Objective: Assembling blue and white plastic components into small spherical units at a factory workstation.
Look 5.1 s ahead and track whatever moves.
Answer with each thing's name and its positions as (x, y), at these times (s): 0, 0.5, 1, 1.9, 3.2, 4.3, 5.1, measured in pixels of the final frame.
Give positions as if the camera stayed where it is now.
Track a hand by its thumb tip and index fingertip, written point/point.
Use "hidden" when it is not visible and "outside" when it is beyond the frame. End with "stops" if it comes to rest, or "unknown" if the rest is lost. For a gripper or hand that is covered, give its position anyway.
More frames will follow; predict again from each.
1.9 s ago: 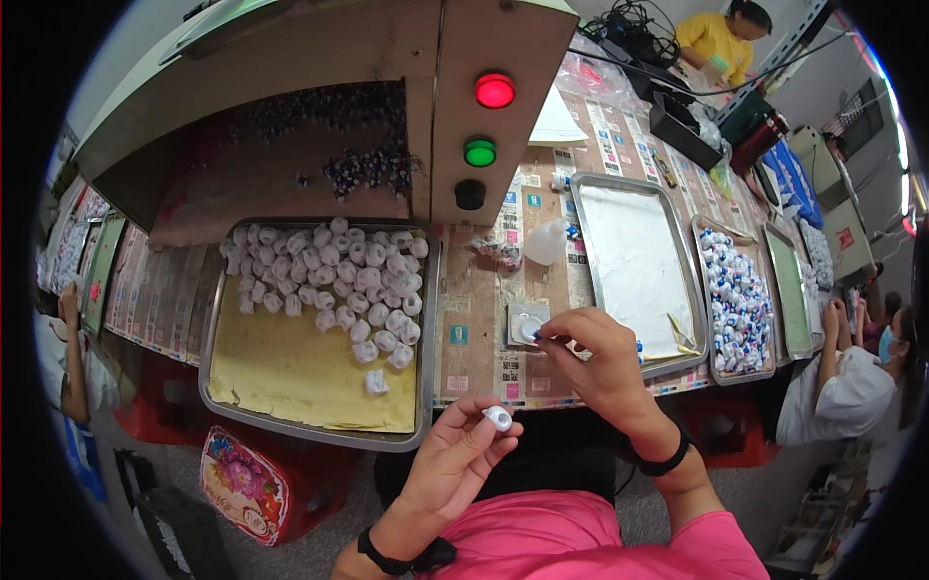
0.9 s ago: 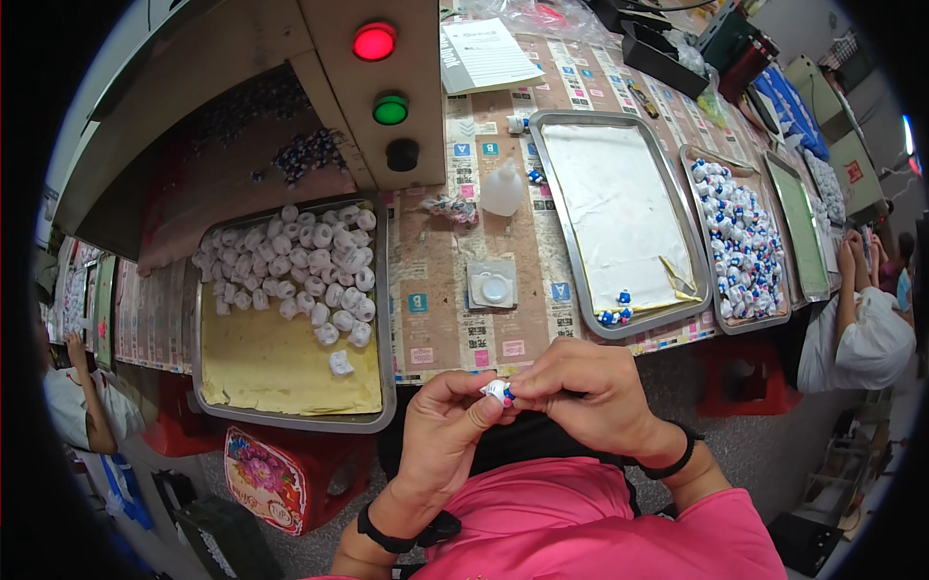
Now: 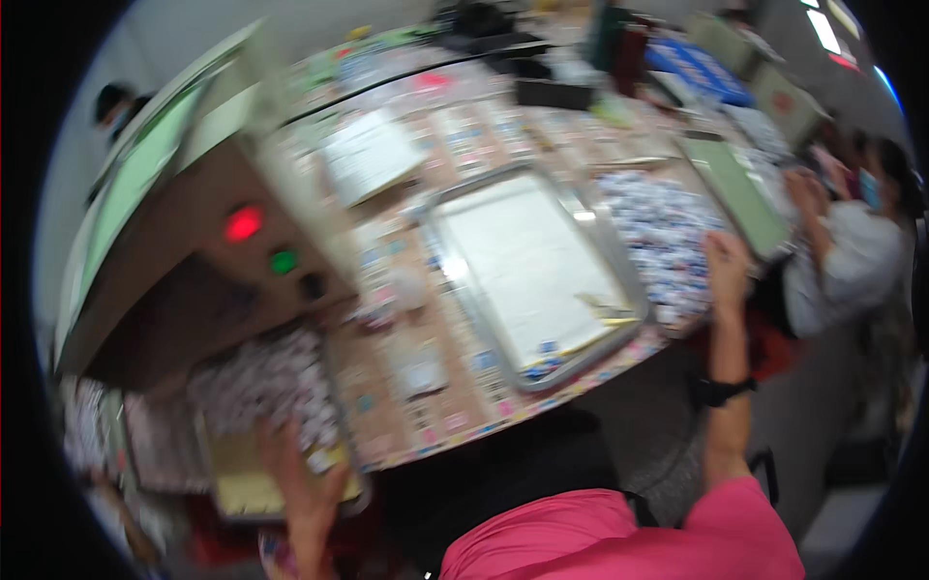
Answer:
handful of white plastic shells: hidden hidden (270, 452) (451, 485) (420, 481) (425, 473) (410, 493)
small blue plastic piece: hidden hidden hidden hidden (435, 365) (455, 460) (632, 284)
left hand: (343, 469)/(291, 422) (326, 429)/(300, 395) (256, 436)/(269, 417) (437, 473)/(460, 459) (422, 472)/(435, 445) (439, 469)/(447, 442) (404, 476)/(415, 444)
right hand: (707, 242)/(712, 236) (628, 320)/(624, 311) (578, 360)/(572, 353) (558, 340)/(556, 332) (449, 369)/(442, 362) (467, 463)/(457, 450) (640, 293)/(643, 283)

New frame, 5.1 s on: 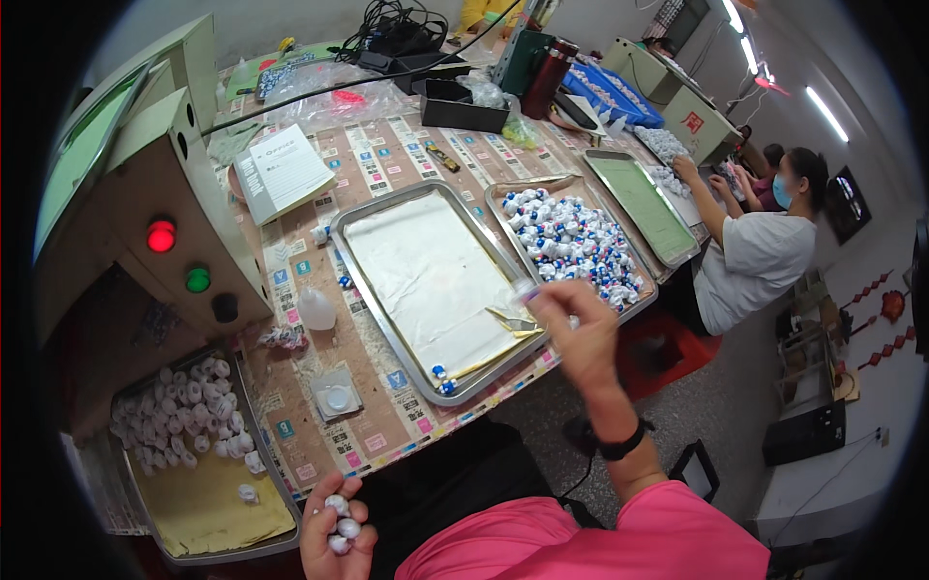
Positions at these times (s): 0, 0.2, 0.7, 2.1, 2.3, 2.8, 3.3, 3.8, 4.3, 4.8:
handful of white plastic shells: (343, 525) (341, 525) (349, 513) (349, 511) (354, 514) (348, 507) (344, 505) (337, 507) (332, 515) (338, 507)
small blue plastic piece: (531, 294) (614, 259) hidden hidden hidden hidden hidden hidden hidden hidden
small blue plastic piece: hidden hidden hidden (370, 400) (346, 394) (346, 411) (365, 480) (373, 484) (500, 308) hidden
left hand: (332, 507)/(336, 474) (337, 507)/(344, 485) (350, 504)/(355, 481) (346, 499)/(349, 473) (352, 500)/(360, 475) (350, 493)/(355, 471) (354, 490)/(357, 466) (364, 494)/(359, 471) (297, 482)/(333, 470) (330, 490)/(335, 466)
right hand: (540, 302)/(542, 292) (616, 258)/(619, 252) (597, 262)/(599, 249) (382, 406)/(369, 393) (362, 397)/(350, 386) (362, 412)/(353, 402) (381, 482)/(366, 468) (384, 487)/(372, 476) (508, 318)/(509, 305) (595, 246)/(598, 237)

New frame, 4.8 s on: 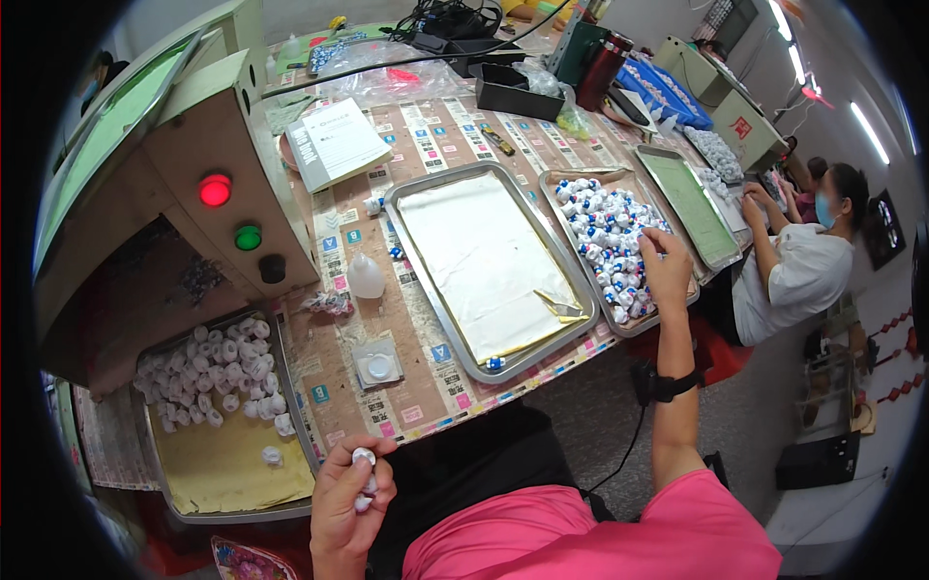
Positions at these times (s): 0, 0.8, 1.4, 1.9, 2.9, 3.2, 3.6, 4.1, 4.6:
handful of white plastic shells: (364, 478) (369, 473) (374, 475) (372, 476) (370, 467) (374, 466) (372, 476) (371, 470) (337, 483)
small blue plastic piece: (495, 362) (461, 372) (433, 379) (389, 365) (398, 441) (404, 448) (407, 460) (418, 440) hidden
left hand: (359, 460)/(366, 436) (361, 461)/(371, 438) (369, 462)/(378, 434) (369, 463)/(380, 436) (377, 459)/(381, 429) (389, 464)/(390, 435) (397, 474)/(394, 444) (374, 466)/(378, 436) (334, 463)/(343, 440)
right hand: (642, 240)/(645, 232) (498, 358)/(493, 350) (439, 377)/(426, 368) (401, 370)/(389, 357) (411, 449)/(402, 431) (417, 454)/(407, 439) (420, 466)/(409, 455) (444, 438)/(434, 425) (656, 244)/(660, 237)

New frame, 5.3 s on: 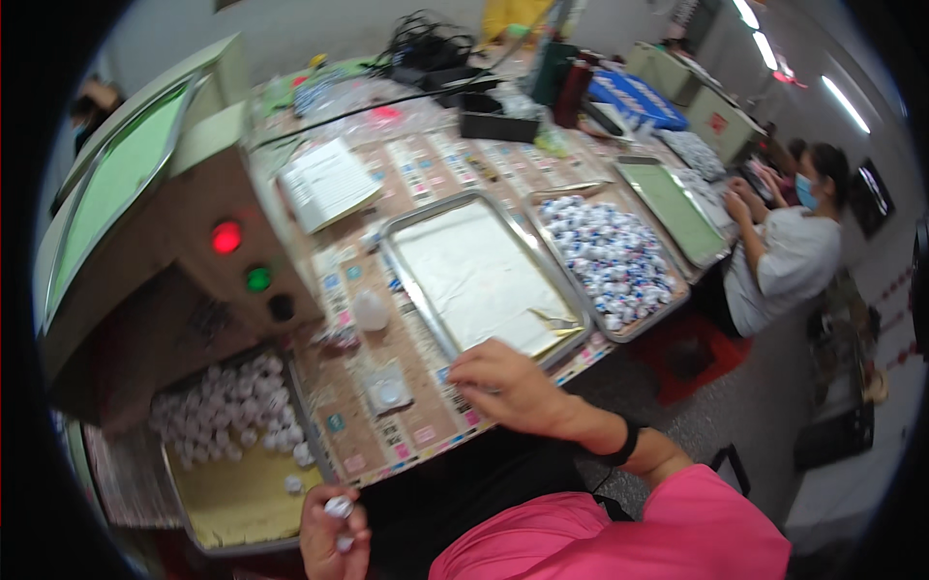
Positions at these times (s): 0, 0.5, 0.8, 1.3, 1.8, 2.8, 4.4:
handful of white plastic shells: (341, 519) (315, 503) (324, 488) (342, 461) (363, 430) (367, 438) (419, 466)
left hand: (312, 505)/(330, 490) (297, 500)/(307, 485) (320, 492)/(340, 483) (343, 448)/(360, 438) (342, 425)/(360, 416) (347, 432)/(361, 421) (401, 438)/(417, 434)
right hand: (469, 391)/(458, 377) (498, 402)/(493, 393) (573, 356)/(573, 346) (628, 287)/(632, 273) (631, 287)/(631, 270) (615, 288)/(620, 271) (592, 346)/(570, 327)

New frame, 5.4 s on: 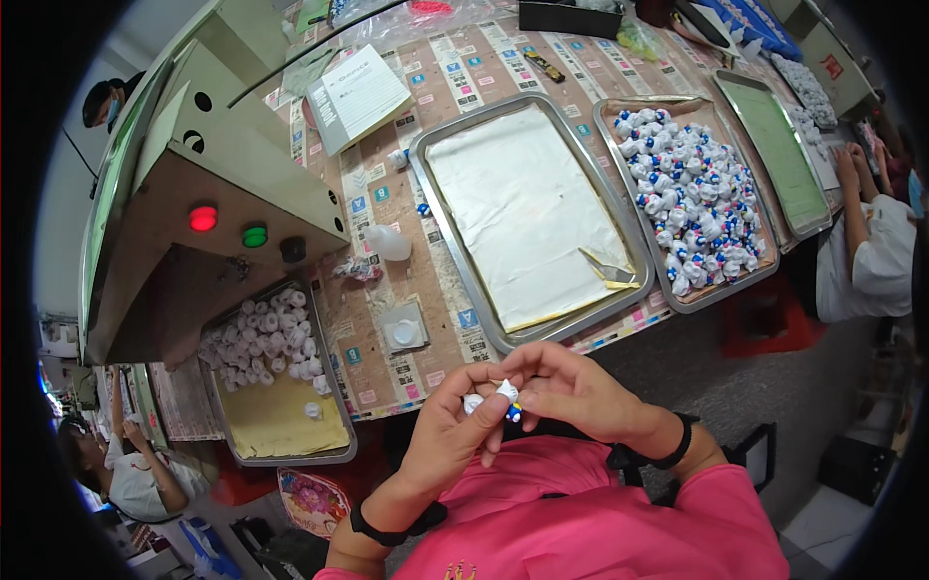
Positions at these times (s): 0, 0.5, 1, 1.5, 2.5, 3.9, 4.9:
handful of white plastic shells: (473, 405) (458, 444) (454, 425) (458, 433) (437, 440) (491, 418) (346, 487)
assembled blue and white figure: (509, 402) (490, 409) (482, 417) (483, 425) (466, 433) (518, 407) hidden
left hand: (505, 397)/(505, 379) (473, 408)/(481, 402) (476, 426)/(476, 408) (480, 431)/(479, 421) (459, 442)/(465, 419) (514, 415)/(513, 400) (324, 462)/(337, 467)
right hand: (522, 404)/(497, 380) (509, 419)/(495, 396) (504, 425)/(502, 416) (504, 432)/(508, 426) (484, 452)/(490, 437) (540, 421)/(532, 405) (686, 296)/(687, 283)

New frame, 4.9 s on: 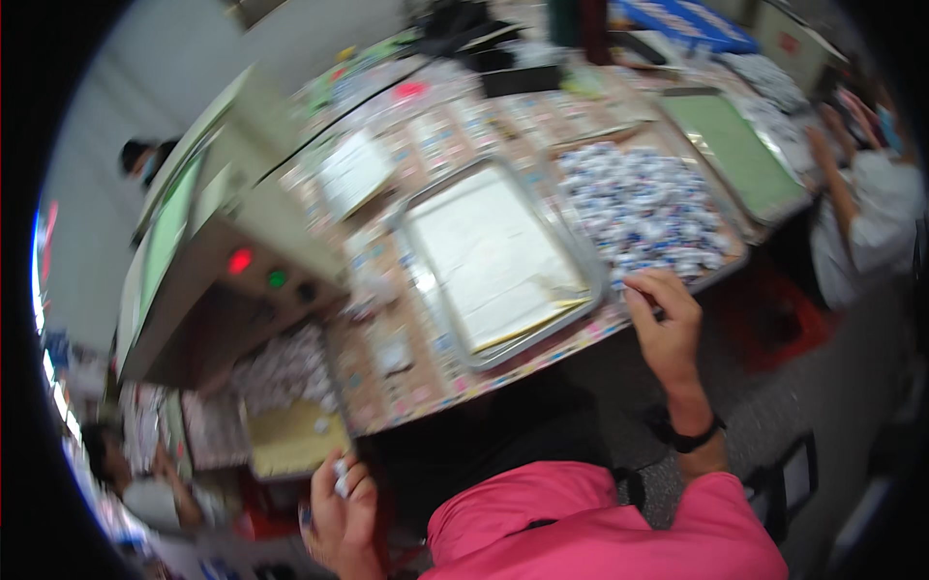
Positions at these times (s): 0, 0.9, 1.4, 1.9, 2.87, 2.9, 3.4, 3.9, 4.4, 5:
handful of white plastic shells: (343, 478) (316, 468) hidden hidden hidden hidden hidden hidden hidden hidden
left hand: (326, 455)/(336, 458) (299, 464)/(302, 445) (312, 430)/(314, 410) (327, 425)/(324, 402) (312, 305)/(302, 268) (311, 305)/(304, 267) (294, 273)/(292, 239) (285, 263)/(277, 230) (285, 257)/(275, 224) (275, 290)/(263, 256)
right hand: (635, 295)/(632, 282) outside (552, 353)/(554, 336) (570, 320)/(571, 312) (604, 349)/(604, 338) (604, 347)/(604, 337) (573, 342)/(573, 333) (561, 344)/(560, 337) (577, 357)/(575, 351) (563, 364)/(559, 359)

